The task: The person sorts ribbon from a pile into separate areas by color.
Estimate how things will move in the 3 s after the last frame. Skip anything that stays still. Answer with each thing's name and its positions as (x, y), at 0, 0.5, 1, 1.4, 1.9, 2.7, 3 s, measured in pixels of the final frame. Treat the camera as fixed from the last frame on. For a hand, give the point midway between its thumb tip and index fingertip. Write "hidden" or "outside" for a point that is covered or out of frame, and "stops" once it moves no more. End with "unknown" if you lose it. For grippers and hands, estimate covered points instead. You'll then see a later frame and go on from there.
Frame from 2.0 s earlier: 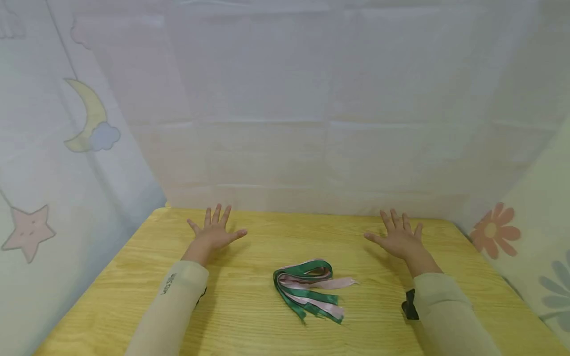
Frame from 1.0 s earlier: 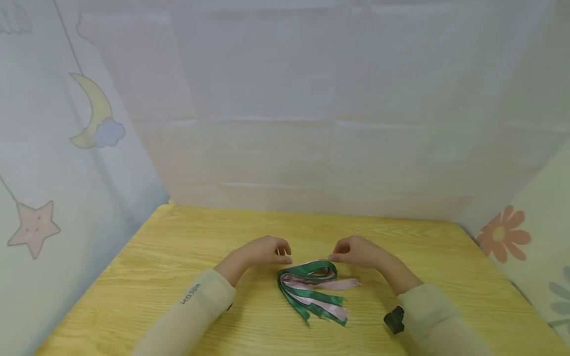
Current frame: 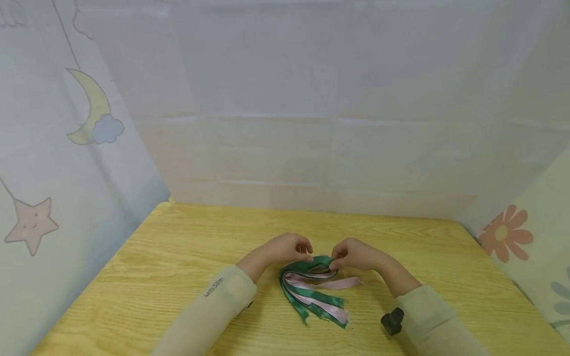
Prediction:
green satin ribbon: (321, 260) (322, 255) (318, 247) (315, 239) (311, 227) (318, 228) (321, 228)
left hand: (319, 260) (323, 264) (317, 255) (303, 243) (284, 233) (269, 227) (266, 227)
right hand: (338, 268) (331, 260) (331, 254) (339, 242) (349, 229) (381, 234) (389, 233)

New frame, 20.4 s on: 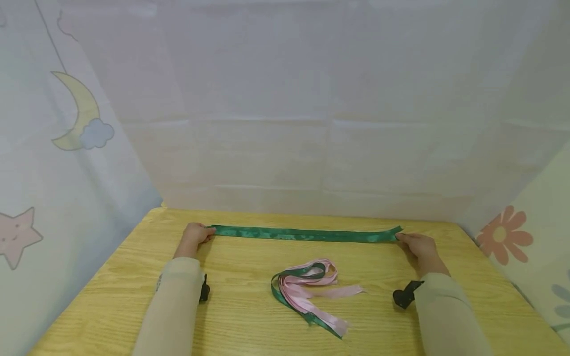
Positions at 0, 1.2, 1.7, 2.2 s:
left hand: (217, 233) (217, 233) (208, 227) (198, 209)

